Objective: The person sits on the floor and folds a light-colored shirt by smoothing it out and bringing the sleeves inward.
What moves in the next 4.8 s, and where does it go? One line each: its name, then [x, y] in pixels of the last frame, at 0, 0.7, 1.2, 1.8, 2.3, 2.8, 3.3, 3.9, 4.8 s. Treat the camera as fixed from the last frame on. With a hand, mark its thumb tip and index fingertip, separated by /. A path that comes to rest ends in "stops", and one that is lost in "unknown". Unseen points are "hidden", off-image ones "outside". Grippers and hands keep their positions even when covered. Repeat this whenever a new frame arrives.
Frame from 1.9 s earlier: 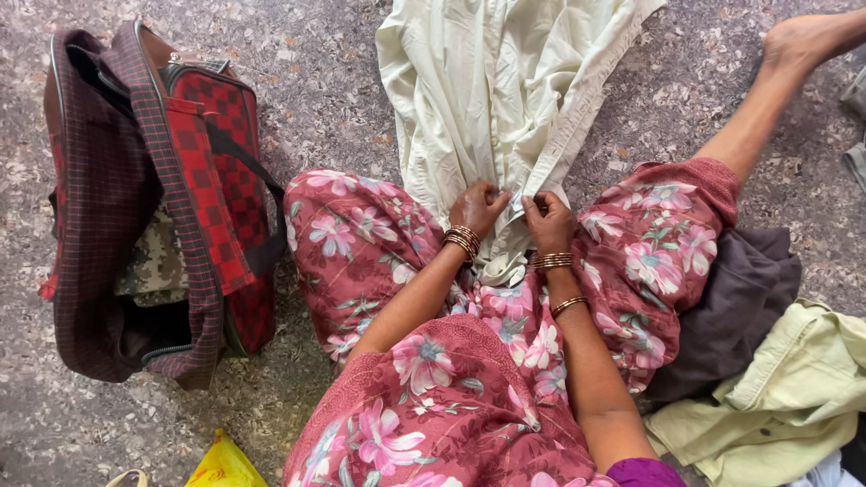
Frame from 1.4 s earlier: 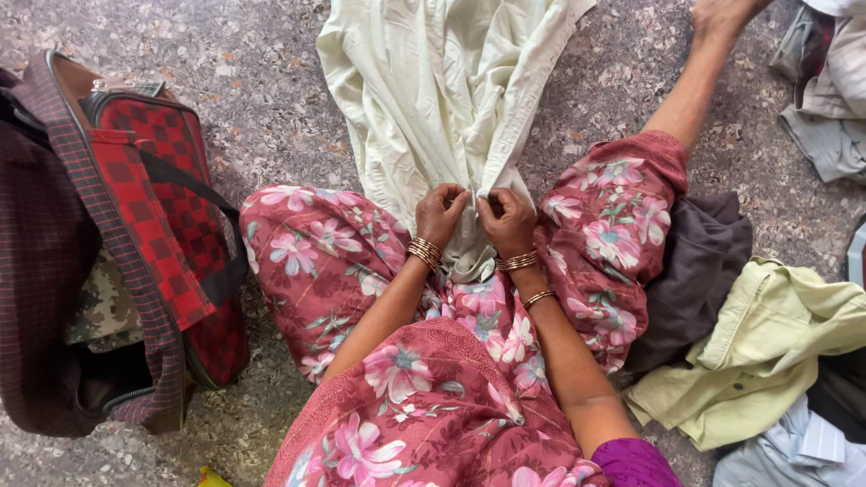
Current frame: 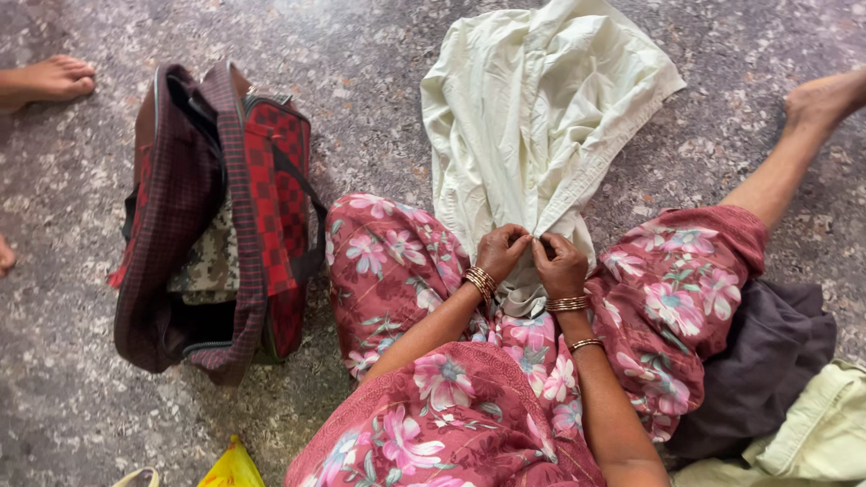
pale cream button-up shirt: [530, 135] [532, 134] [531, 136] [528, 139] [527, 140] [527, 140] [528, 155] [534, 162] [544, 167]
left hand: [528, 237]/[523, 235] [533, 234]/[528, 233] [529, 237]/[527, 235] [523, 238]/[521, 240] [524, 237]/[521, 241] [524, 239]/[522, 240] [525, 263]/[519, 264] [533, 225]/[532, 222] [546, 246]/[542, 247]
right hand: [534, 242]/[541, 238] [537, 240]/[542, 235] [538, 240]/[540, 235] [532, 246]/[538, 239] [532, 246]/[537, 238] [533, 243]/[534, 239] [559, 239]/[554, 244] [562, 239]/[567, 242] [555, 253]/[567, 252]

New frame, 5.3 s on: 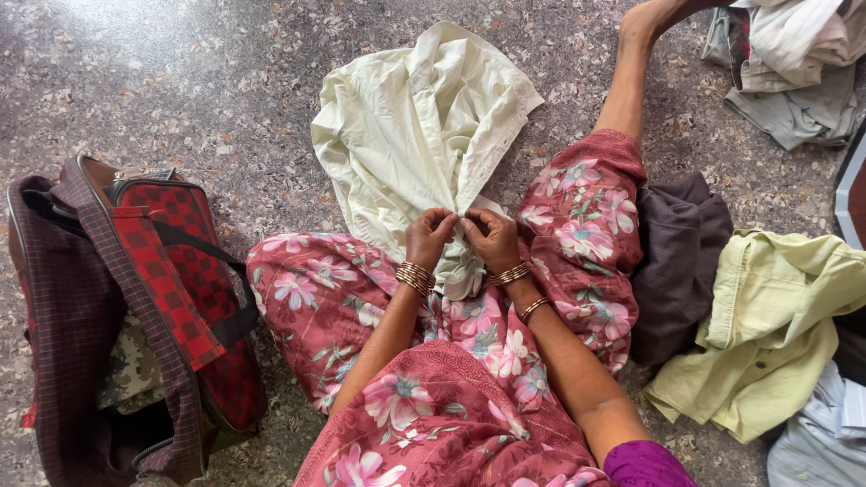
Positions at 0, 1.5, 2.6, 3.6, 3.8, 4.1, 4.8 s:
pale cream button-up shirt: [424, 146] [419, 154] [429, 154] [436, 160] [434, 157] [433, 157] [434, 171]
left hand: [454, 215]/[453, 216] [445, 229]/[445, 233] [436, 182]/[424, 182] [452, 192]/[457, 194] [451, 193]/[457, 195] [451, 191]/[457, 193] [456, 206]/[455, 206]
right hand: [465, 221]/[469, 213] [463, 218]/[459, 221] [468, 211]/[469, 210] [467, 202]/[466, 198] [463, 203]/[461, 199] [466, 203]/[459, 201] [470, 209]/[480, 202]

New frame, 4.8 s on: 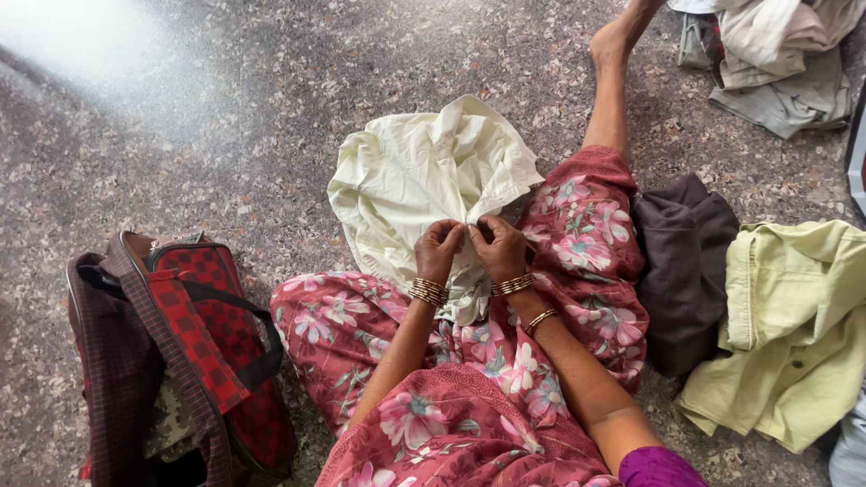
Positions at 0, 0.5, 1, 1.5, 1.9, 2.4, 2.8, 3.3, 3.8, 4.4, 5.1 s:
left hand: [459, 226]/[459, 226] [456, 228]/[456, 227] [459, 230]/[457, 229] [456, 229]/[456, 229] [460, 230]/[458, 230] [456, 230]/[452, 229] [461, 236]/[456, 234] [455, 236]/[452, 238] [451, 237]/[452, 236] [455, 265]/[451, 266] [456, 197]/[448, 187]
right hand: [471, 227]/[480, 220] [471, 232]/[472, 227] [470, 234]/[468, 231] [470, 231]/[468, 233] [472, 230]/[470, 231] [474, 235]/[468, 231] [466, 238]/[467, 233] [461, 237]/[464, 233] [467, 236]/[463, 234] [483, 222]/[484, 222] [490, 216]/[493, 211]

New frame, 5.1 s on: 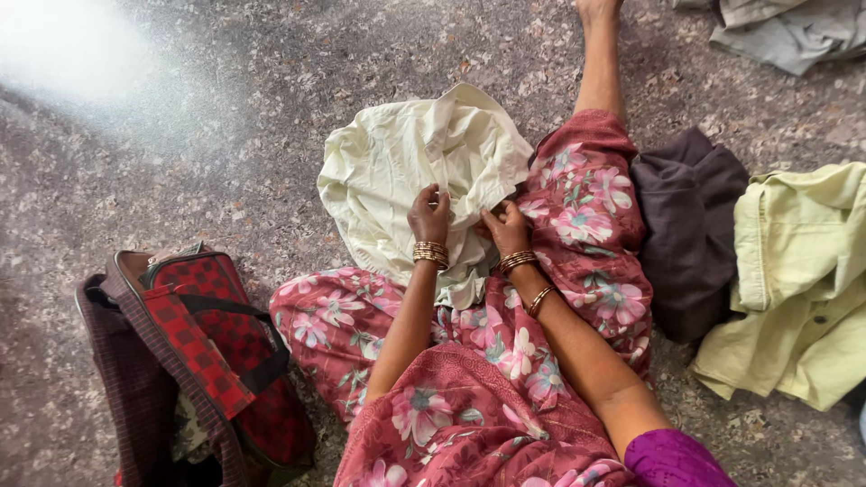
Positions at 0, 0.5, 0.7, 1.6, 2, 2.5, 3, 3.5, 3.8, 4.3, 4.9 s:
pale cream button-up shirt: [424, 185] [423, 189] [419, 196] [406, 192] [393, 196] [400, 208] [401, 216] [408, 214] stops
left hand: [445, 194]/[437, 185] [449, 203]/[446, 198] [429, 208]/[424, 208] [426, 231]/[428, 225] [415, 238]/[409, 234] [417, 247]/[415, 242] [415, 255]/[414, 249] [419, 257]/[419, 252] [429, 259]/[426, 253] [418, 257]/[411, 256] [430, 259]/[414, 258]
right hand: [482, 210]/[485, 204] [482, 202]/[481, 207] [474, 202]/[477, 201] [443, 222]/[442, 215] [460, 202]/[466, 198] [428, 239]/[433, 236] [419, 256]/[426, 248] [434, 258]/[431, 252] [429, 262]/[430, 253] [427, 264]/[431, 255] [444, 253]/[442, 251]

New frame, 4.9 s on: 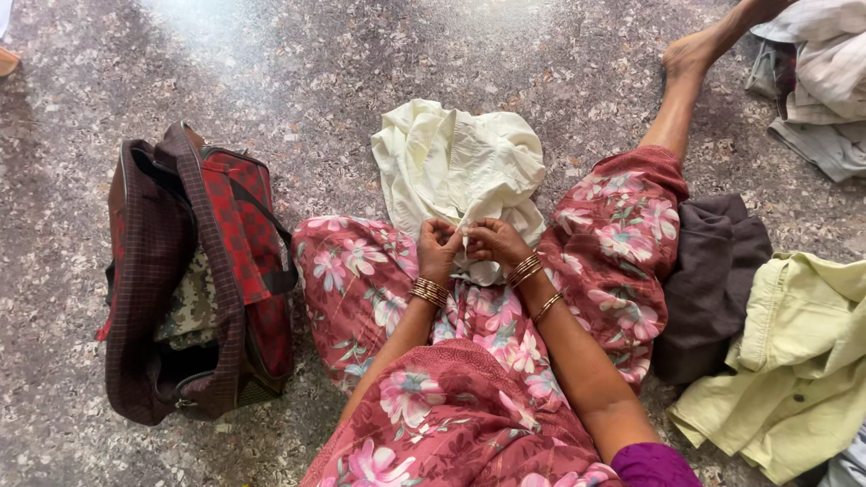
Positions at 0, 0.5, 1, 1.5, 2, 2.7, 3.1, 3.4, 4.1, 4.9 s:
left hand: [461, 230]/[446, 225] [470, 247]/[458, 236] [481, 237]/[472, 220] [473, 233]/[477, 230] [468, 218]/[468, 214] [459, 203]/[463, 202] [476, 209]/[476, 206] [476, 204]/[476, 205] [489, 203]/[490, 205] [487, 202]/[490, 203]
right hand: [475, 229]/[473, 228] [462, 202]/[467, 192] [510, 154]/[509, 145] [547, 472]/[535, 475] [661, 467]/[632, 462] [474, 213]/[483, 194] [488, 208]/[485, 205] [500, 208]/[498, 201] [502, 211]/[509, 207] [498, 208]/[507, 209]

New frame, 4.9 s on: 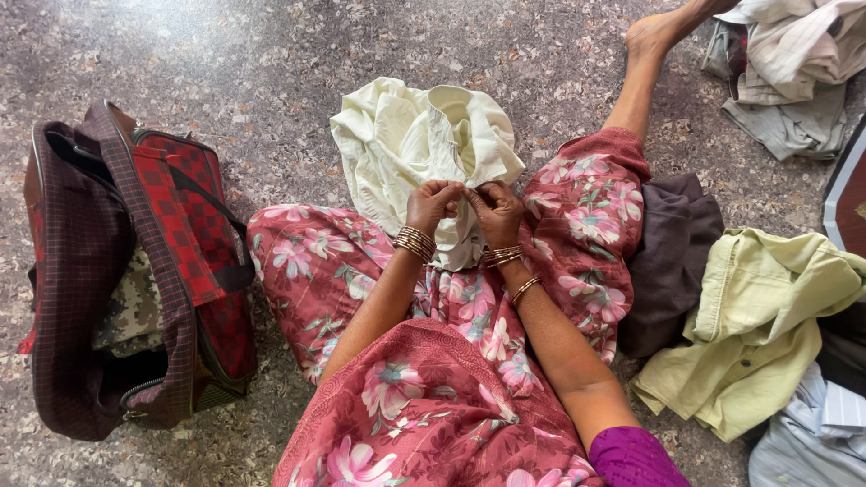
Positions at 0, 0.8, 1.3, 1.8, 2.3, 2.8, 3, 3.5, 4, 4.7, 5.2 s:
left hand: [455, 185]/[458, 187] [459, 193]/[460, 197] [458, 191]/[459, 197] [456, 189]/[458, 194] [455, 187]/[456, 192] [452, 190]/[453, 192] [453, 192]/[455, 193] [455, 193]/[457, 192] [449, 193]/[452, 205] [447, 196]/[445, 210] [446, 198]/[445, 203]
right hand: [468, 191]/[476, 192] [475, 196]/[476, 202] [472, 192]/[476, 201] [468, 191]/[483, 200] [466, 198]/[469, 198] [479, 194]/[470, 195] [472, 196]/[471, 196] [466, 201]/[470, 196] [457, 204]/[462, 196] stops

